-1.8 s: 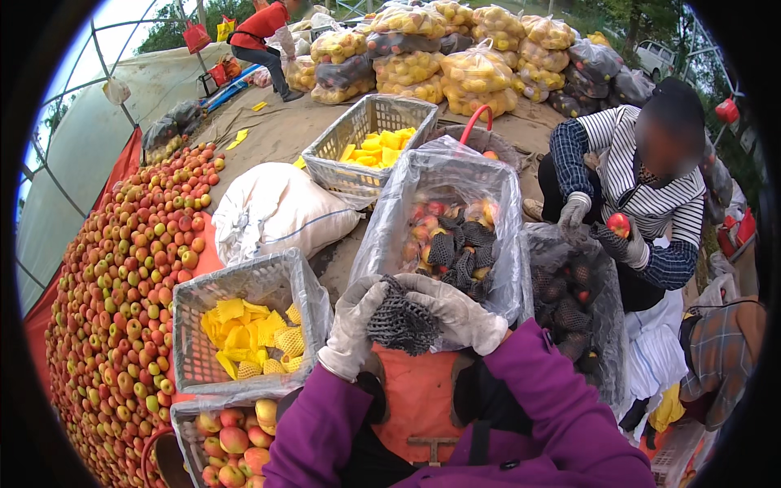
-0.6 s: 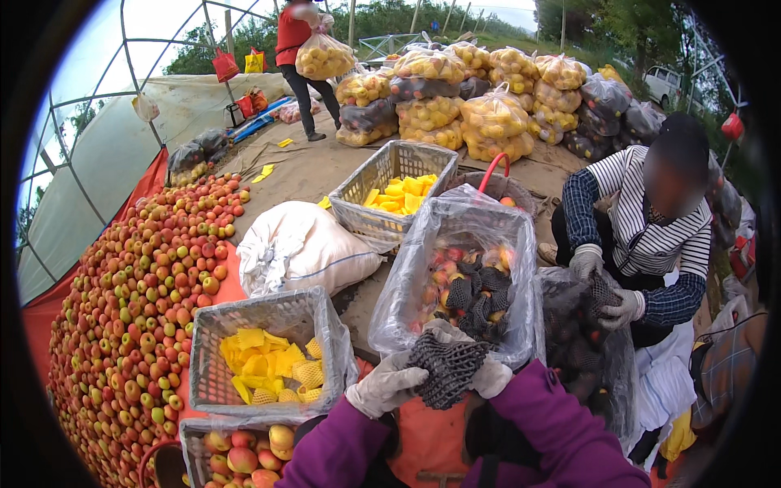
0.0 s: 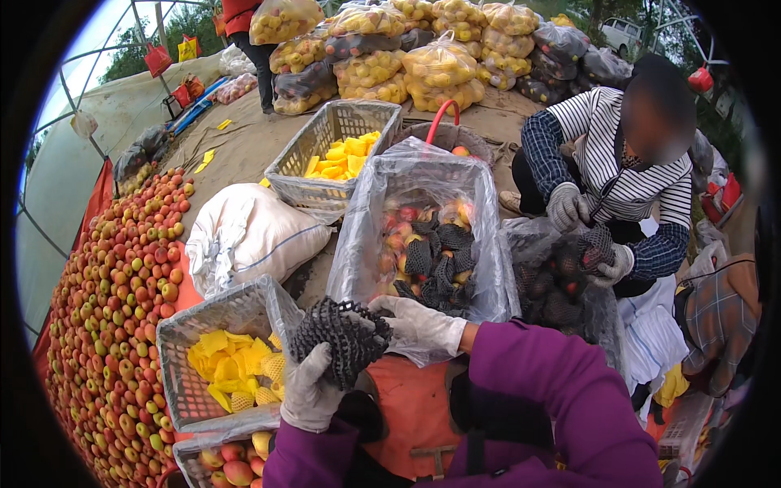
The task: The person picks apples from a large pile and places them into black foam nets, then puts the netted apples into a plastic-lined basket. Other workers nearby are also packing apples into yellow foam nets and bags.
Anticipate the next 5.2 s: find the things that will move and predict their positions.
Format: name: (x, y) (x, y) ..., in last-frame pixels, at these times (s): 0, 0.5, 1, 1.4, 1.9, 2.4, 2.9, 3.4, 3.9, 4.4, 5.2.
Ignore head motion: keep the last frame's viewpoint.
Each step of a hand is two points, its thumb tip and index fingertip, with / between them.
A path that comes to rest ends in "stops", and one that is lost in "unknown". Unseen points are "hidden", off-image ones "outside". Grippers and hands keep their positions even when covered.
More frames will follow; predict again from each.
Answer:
black foam net: (340, 338) (330, 320) (339, 316) (338, 306) (322, 306) (356, 332) (360, 351) (348, 320) (355, 318) (338, 324) (366, 317)
red-yellow apple: hidden hidden (411, 271) (411, 265) (343, 313) (353, 342) (353, 369) (347, 324) (344, 321) (337, 326) (364, 318)
left hand: (323, 350)/(338, 314) (308, 327)/(316, 303) (336, 327)/(328, 308) (337, 317)/(338, 296) (343, 313)/(333, 285) (327, 351)/(364, 312) (333, 381)/(360, 335) (359, 324)/(338, 295) (347, 324)/(328, 294) (330, 340)/(320, 296) (388, 333)/(338, 290)
right hand: (380, 325)/(370, 312) (408, 268)/(403, 258) (419, 279)/(415, 259) (411, 274)/(417, 257) (358, 321)/(347, 287) (383, 338)/(357, 327) (376, 347)/(355, 339) (374, 345)/(365, 330) (375, 328)/(379, 300) (373, 319)/(383, 289) (378, 306)/(371, 287)

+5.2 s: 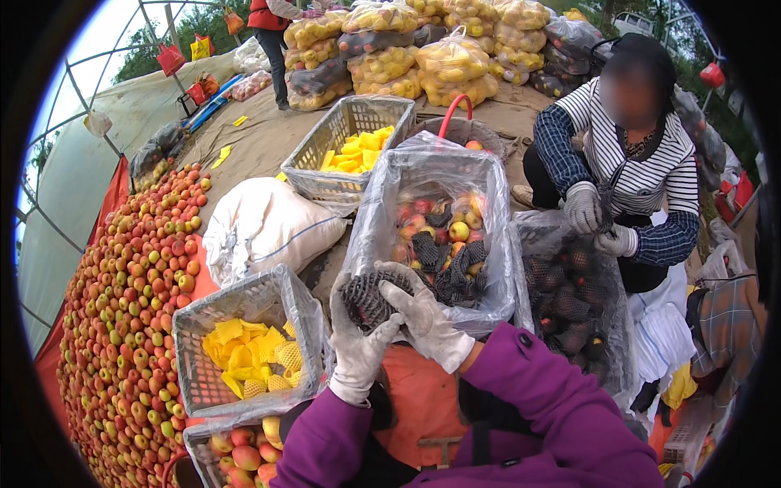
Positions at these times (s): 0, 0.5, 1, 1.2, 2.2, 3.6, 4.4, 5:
black foam net: (372, 300) (385, 311) (529, 288) (558, 335) hidden hidden hidden hidden
red-yellow apple: (371, 301) (385, 312) (529, 289) (558, 335) hidden hidden hidden hidden
black foam net: hidden hidden hidden hidden (454, 255) (400, 350) (403, 359) (417, 335)
left hand: (393, 315)/(346, 274) (384, 314)/(375, 306) (369, 300)/(354, 269) (378, 301)/(366, 276) (392, 299)/(387, 284) (396, 336)/(392, 321) (395, 373)/(408, 337) (416, 355)/(431, 326)
right hand: (384, 289)/(378, 272) (384, 317)/(390, 285) (539, 277)/(537, 271) (558, 319)/(561, 318) (460, 256)/(465, 239) (406, 334)/(393, 322) (380, 332)/(371, 342) (464, 259)/(456, 242)

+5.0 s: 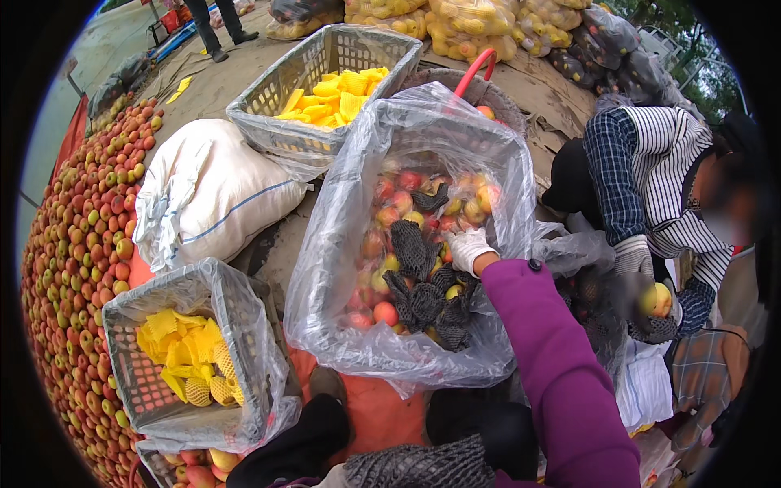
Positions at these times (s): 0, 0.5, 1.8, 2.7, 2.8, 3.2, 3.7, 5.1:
black foam net: (417, 467) (343, 394) (418, 459) (456, 443) (456, 455) (454, 454) (456, 475) hidden
red-yellow apple: hidden (453, 244) (393, 476) (455, 444) (455, 456) (452, 456) (455, 477) hidden
left hand: outside/(439, 451) (332, 414)/(347, 368) (417, 434)/(425, 398) (446, 478)/(436, 398) outside/(444, 436) (447, 467)/(454, 460) (450, 484)/(448, 467) (474, 448)/(489, 429)
right hand: (460, 258)/(453, 233) (441, 276)/(458, 221) (444, 475)/(454, 453) (481, 435)/(471, 400) (480, 437)/(474, 402) (487, 418)/(485, 389) (429, 466)/(483, 455) (468, 286)/(464, 283)

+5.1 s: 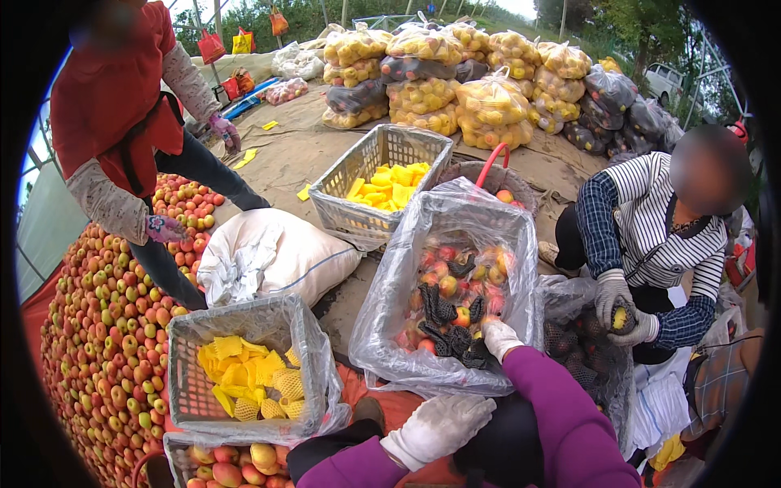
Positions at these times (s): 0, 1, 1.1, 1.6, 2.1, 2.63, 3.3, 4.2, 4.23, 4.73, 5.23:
black foam net: (478, 351) (428, 390) (433, 393) (446, 371) (438, 394) (415, 382) (436, 364) (439, 405) (441, 407) (420, 400) (422, 383)
left hand: (483, 421)/(493, 402) (408, 370)/(401, 354) (412, 374)/(404, 354) (410, 379)/(410, 375) (418, 384)/(413, 360) (398, 372)/(393, 363) (393, 372)/(403, 363) (429, 431)/(455, 394) (429, 430)/(454, 394) (401, 413)/(420, 392) (413, 402)/(420, 372)
right hand: (485, 332)/(483, 330) (436, 367)/(417, 358) (441, 361)/(422, 358) (452, 357)/(448, 339) (429, 375)/(423, 362) (434, 385)/(415, 361) (463, 356)/(439, 342) (435, 370)/(412, 355) (433, 373)/(408, 359) (450, 341)/(448, 334) (465, 344)/(471, 330)

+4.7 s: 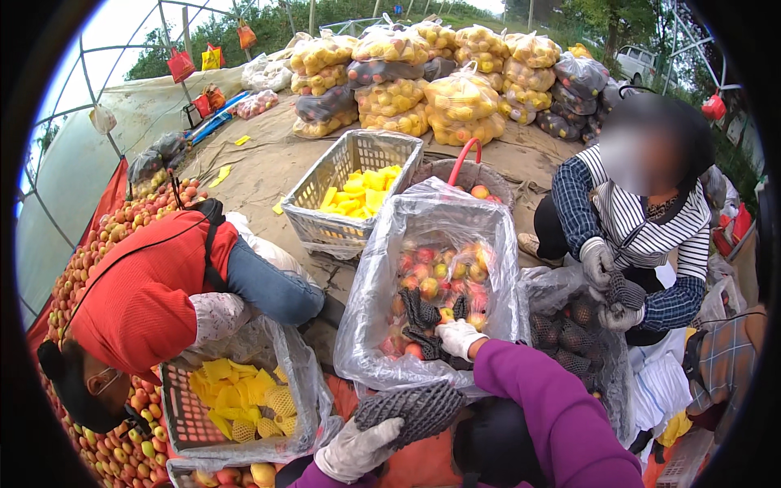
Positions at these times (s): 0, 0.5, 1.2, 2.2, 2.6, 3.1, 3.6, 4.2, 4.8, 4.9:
black foam net: (411, 412) (413, 395) (376, 373) (398, 384) (375, 381) (411, 392) (405, 399) (395, 395) (456, 382) (459, 398)
red-yellow apple: hidden hidden (380, 383) (380, 403) (365, 380) (410, 387) (405, 400) (395, 395) hidden hidden
left hand: (392, 427)/(410, 403) (404, 414)/(409, 383) (364, 384)/(381, 358) (393, 411)/(377, 367) (347, 395)/(358, 350) (442, 434)/(396, 357) (430, 400)/(409, 396) (367, 383)/(361, 366) (446, 405)/(448, 380) (455, 412)/(460, 384)
right hand: (442, 342)/(440, 335) (458, 344)/(463, 329) (407, 379)/(405, 337) (416, 387)/(421, 366) (414, 376)/(424, 331) (432, 343)/(408, 340) (409, 369)/(393, 360) (401, 383)/(388, 354) (435, 387)/(424, 369) (447, 390)/(435, 375)

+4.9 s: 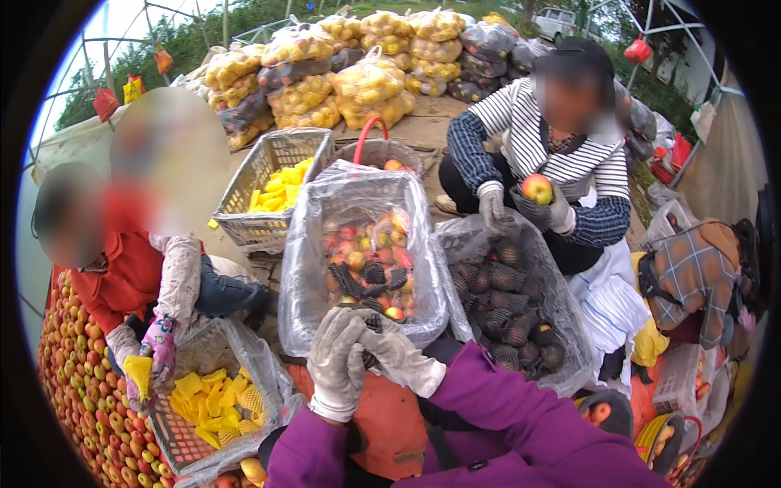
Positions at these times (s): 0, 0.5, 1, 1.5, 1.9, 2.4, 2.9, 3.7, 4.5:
black foam net: (369, 335) (521, 358) hidden hidden hidden hidden hidden hidden hidden
black foam net: hidden hidden hidden (375, 277) (366, 289) (364, 274) (316, 309) (318, 331) (330, 347)
left hand: (363, 345)/(361, 320) (390, 356)/(389, 335) (408, 377)/(408, 357) (407, 381)/(406, 359) (391, 364)/(390, 346) (338, 324)/(328, 308) (319, 322)/(300, 313) (292, 326)/(304, 312) (303, 343)/(332, 323)
right hand: (358, 332)/(347, 322) (519, 358)/(521, 346) (464, 313)/(465, 301) (375, 308)/(370, 298) (370, 286)/(374, 278) (367, 252)/(362, 258) (326, 288)/(325, 287) (331, 309)/(312, 308) (337, 301)/(326, 307)

